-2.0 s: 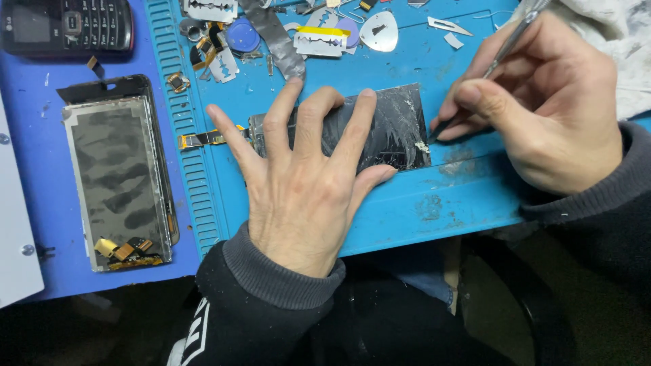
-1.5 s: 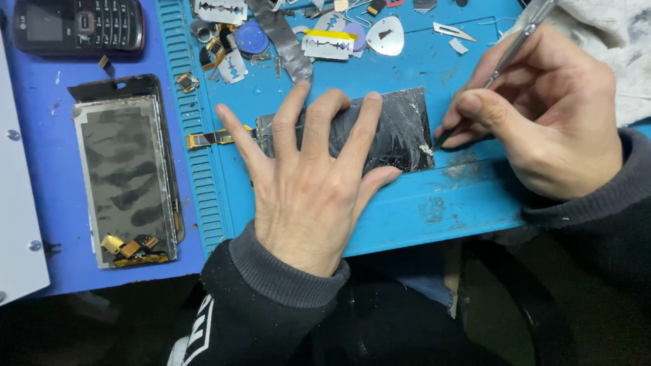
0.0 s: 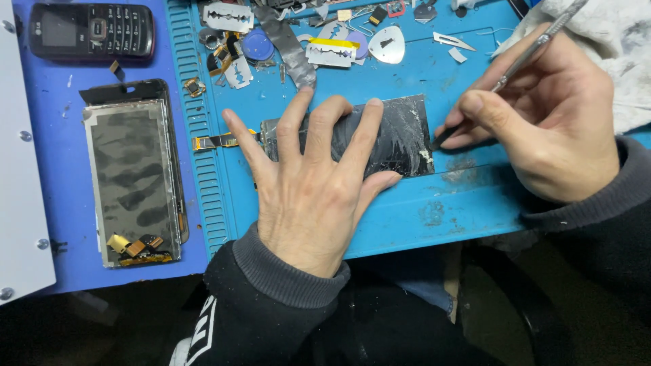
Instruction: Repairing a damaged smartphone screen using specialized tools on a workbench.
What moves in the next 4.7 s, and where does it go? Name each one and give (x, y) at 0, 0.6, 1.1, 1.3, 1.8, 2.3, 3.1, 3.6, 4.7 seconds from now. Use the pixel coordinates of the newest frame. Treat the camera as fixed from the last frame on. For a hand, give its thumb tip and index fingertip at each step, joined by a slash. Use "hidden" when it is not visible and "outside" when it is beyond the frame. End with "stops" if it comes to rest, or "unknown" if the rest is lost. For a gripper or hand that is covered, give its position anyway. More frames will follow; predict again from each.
thin metal scraper tool: (508, 76) (520, 65) (531, 58) (522, 65) (530, 44) (515, 39) (520, 35) (508, 46) (554, 30)
left hand: (399, 179)/(376, 103) (398, 176)/(377, 104) (400, 179)/(378, 102) (396, 186)/(373, 108) (402, 167)/(375, 89) (393, 162)/(367, 85) (394, 161)/(366, 82) (392, 163)/(367, 85) (385, 163)/(364, 88)
right hand: (466, 101)/(490, 76) (463, 106)/(488, 80) (465, 108)/(489, 87) (463, 125)/(471, 115) (470, 96)/(469, 88) (459, 95)/(457, 91) (465, 86)/(463, 75) (460, 98)/(457, 90) (491, 67)/(518, 41)

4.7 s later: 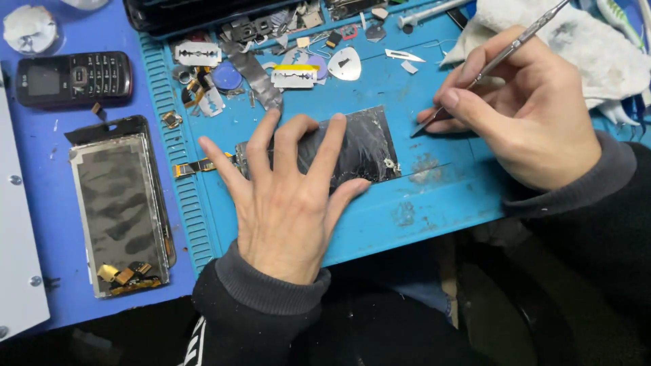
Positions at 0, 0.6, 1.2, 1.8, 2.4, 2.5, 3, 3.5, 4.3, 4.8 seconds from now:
thin metal scraper tool: (491, 66) (460, 112) (468, 122) (467, 117) (460, 123) (457, 126) stops
left hand: (368, 183)/(342, 118) (381, 215)/(361, 152) (381, 214)/(361, 151) (380, 215)/(360, 152) (381, 215)/(361, 153) (380, 213)/(362, 153) (380, 215)/(362, 153) (379, 217)/(359, 154) (382, 216)/(363, 154) (377, 226)/(355, 163)
right hand: (448, 98)/(466, 76) (440, 142)/(456, 105) (448, 133)/(469, 104) (457, 114)/(472, 99) (441, 131)/(461, 109) (436, 143)/(455, 114) (441, 134)/(459, 111) (442, 132)/(459, 111) (443, 135)/(461, 113) (436, 153)/(443, 136)

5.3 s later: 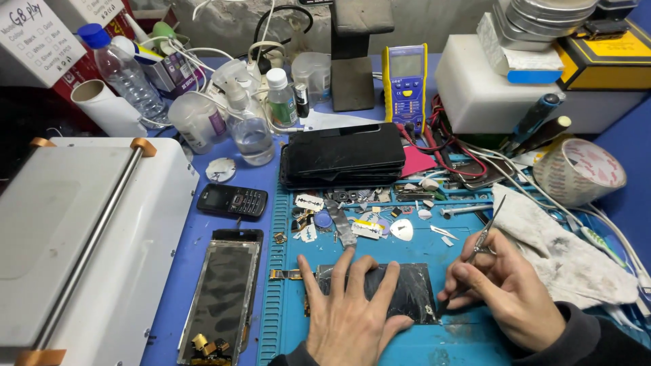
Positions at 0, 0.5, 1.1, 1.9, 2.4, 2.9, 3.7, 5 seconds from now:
right hand: (461, 268)/(464, 256) (459, 263)/(465, 251) (459, 263)/(465, 251) (456, 266)/(468, 249) (468, 260)/(477, 249) (470, 256)/(475, 250) (467, 259)/(474, 250) (462, 264)/(470, 251)

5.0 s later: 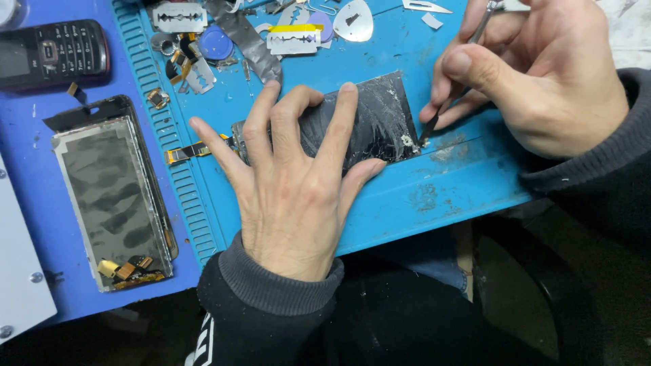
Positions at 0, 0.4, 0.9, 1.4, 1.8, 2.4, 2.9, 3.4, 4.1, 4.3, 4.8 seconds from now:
right hand: (452, 55)/(468, 26) (452, 54)/(467, 26) (449, 52)/(467, 29) (460, 41)/(477, 22) (458, 47)/(474, 25) (451, 56)/(469, 31) (458, 47)/(472, 27) (449, 60)/(467, 35) (447, 62)/(467, 33) (448, 56)/(465, 34) (444, 65)/(461, 42)

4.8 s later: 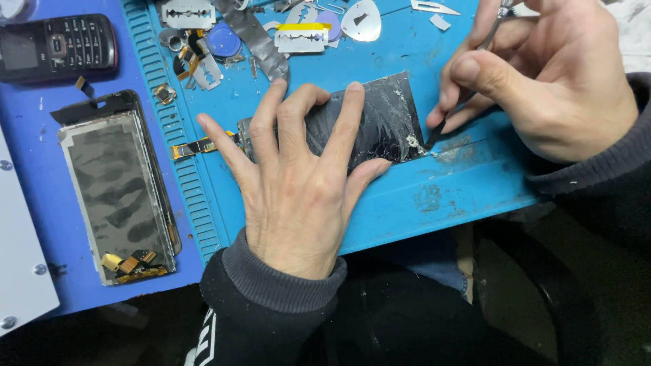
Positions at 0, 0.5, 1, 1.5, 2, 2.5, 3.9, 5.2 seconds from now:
right hand: (458, 62)/(477, 38) (464, 49)/(484, 30) (461, 58)/(483, 28) (459, 65)/(479, 39) (455, 74)/(472, 61) (460, 74)/(476, 48) (457, 77)/(473, 48) (472, 47)/(471, 51)

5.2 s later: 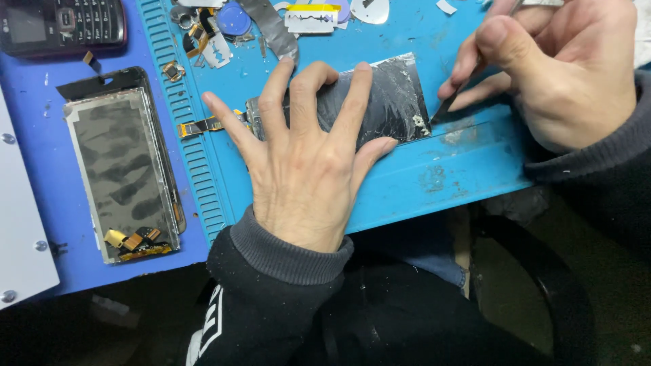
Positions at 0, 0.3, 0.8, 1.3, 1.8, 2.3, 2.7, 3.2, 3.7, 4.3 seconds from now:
thin metal scraper tool: (493, 36) (484, 42) (499, 31) (493, 34) (494, 36) (499, 30) (494, 32) (502, 30) (506, 30) (503, 39)
right hand: (483, 26)/(482, 31) (459, 58)/(471, 41) (477, 38)/(489, 30) (467, 45)/(476, 32) (469, 44)/(479, 24) (477, 34)/(485, 25) (467, 43)/(477, 25) (476, 36)/(484, 22) (477, 39)/(491, 26) (472, 59)/(493, 26)

